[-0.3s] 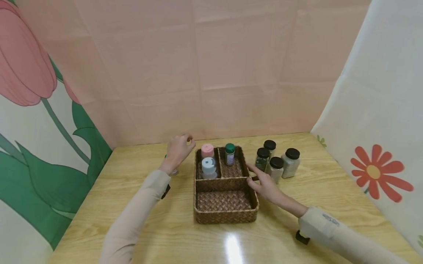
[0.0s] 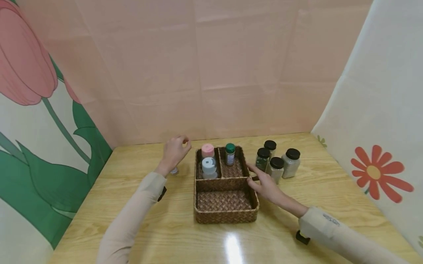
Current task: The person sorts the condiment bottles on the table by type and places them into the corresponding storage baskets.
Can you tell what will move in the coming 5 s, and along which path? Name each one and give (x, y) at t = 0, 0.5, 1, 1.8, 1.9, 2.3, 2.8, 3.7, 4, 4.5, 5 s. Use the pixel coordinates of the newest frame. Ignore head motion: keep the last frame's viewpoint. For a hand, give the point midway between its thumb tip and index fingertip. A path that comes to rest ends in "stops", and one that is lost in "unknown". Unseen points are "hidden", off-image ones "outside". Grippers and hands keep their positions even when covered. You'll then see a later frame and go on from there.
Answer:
small green-capped spice bottle: (174, 169) (174, 169) (174, 169) (174, 169) (174, 169) (172, 164) (172, 164) (172, 164) (173, 163) (173, 162) (172, 159)
left hand: (200, 142) (193, 145) (190, 149) (185, 153) (185, 153) (185, 155) (184, 157) (184, 157) (184, 157) (185, 155) (185, 153)

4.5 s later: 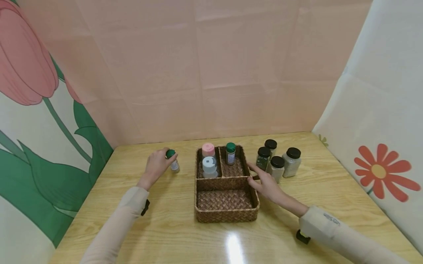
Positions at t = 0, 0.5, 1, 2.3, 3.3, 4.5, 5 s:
small green-capped spice bottle: (173, 161) (172, 158) (173, 156) (175, 153) (178, 149) (187, 140) (191, 137)
left hand: (185, 155) (185, 152) (186, 150) (188, 146) (192, 141) (200, 133) (204, 130)

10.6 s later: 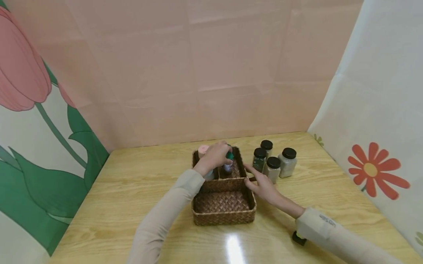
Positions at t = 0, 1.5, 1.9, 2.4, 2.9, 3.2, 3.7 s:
left hand: (244, 158) (243, 156) (242, 156) (241, 155) (238, 155) (233, 155) (230, 154)

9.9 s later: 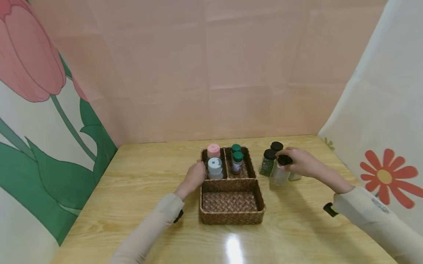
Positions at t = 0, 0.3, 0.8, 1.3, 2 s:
black-lidded jar of beige powder: (282, 171) (281, 170) (279, 169) (274, 165) (270, 160)
right hand: (289, 161) (289, 161) (286, 157) (282, 153) (278, 148)

